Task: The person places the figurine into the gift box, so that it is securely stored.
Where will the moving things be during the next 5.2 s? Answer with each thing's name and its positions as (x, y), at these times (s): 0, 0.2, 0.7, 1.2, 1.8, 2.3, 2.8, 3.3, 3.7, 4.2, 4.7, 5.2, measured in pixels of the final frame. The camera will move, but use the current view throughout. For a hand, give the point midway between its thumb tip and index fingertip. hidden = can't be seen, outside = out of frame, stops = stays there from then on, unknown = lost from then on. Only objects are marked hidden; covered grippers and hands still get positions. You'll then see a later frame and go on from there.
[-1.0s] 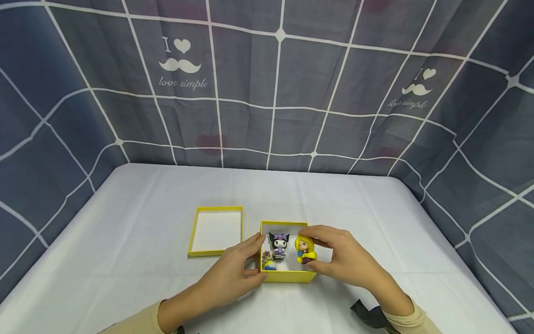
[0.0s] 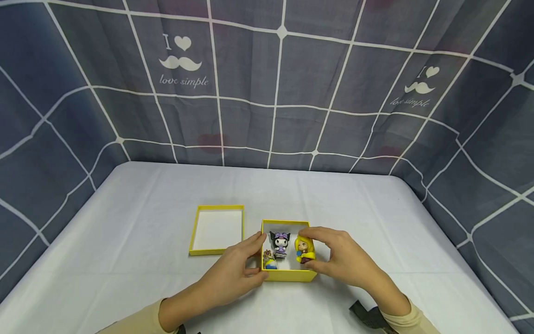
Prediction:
yellow-haired princess figurine: (305, 250) (304, 250) (302, 251) (298, 253) stops
left hand: (264, 257) (264, 256) (265, 256) (265, 256) (265, 257) (265, 256) (265, 256) (265, 257) (265, 257) (265, 257) (258, 249) (226, 224)
right hand: (301, 253) (300, 254) (296, 255) (293, 256) (293, 258) (290, 260) (291, 260) (290, 260) (294, 252) (294, 245) (282, 244) (269, 235)

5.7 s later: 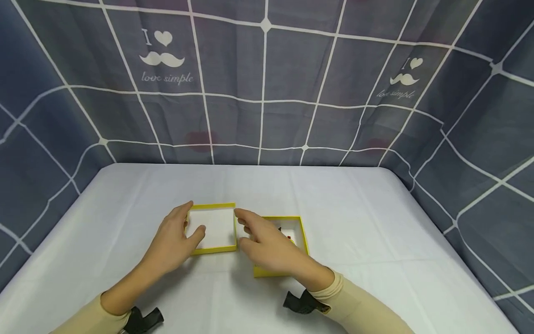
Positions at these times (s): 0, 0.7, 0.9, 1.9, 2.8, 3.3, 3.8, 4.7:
yellow gift box lid: (211, 228) (208, 229) (208, 229) (212, 208) (235, 200) (246, 200) (256, 200) (269, 212)
left hand: (194, 215) (191, 230) (192, 232) (179, 205) (202, 198) (214, 199) (225, 201) (239, 235)
right hand: (235, 225) (218, 235) (214, 243) (228, 214) (252, 210) (266, 209) (281, 205) (293, 220)

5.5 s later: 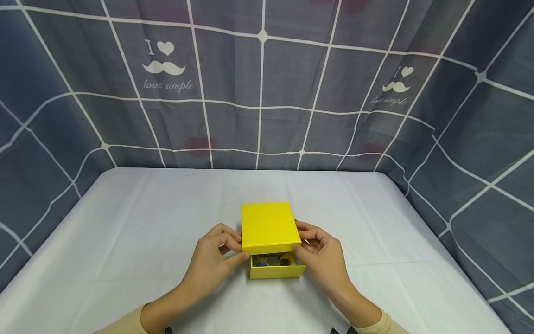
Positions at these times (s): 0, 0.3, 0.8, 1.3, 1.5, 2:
yellow gift box lid: (270, 227) (273, 232) (278, 236) (279, 240) (279, 241) (277, 245)
left hand: (243, 259) (245, 267) (249, 273) (250, 278) stops
right hand: (293, 245) (298, 251) (304, 258) (305, 264) (305, 265) (303, 269)

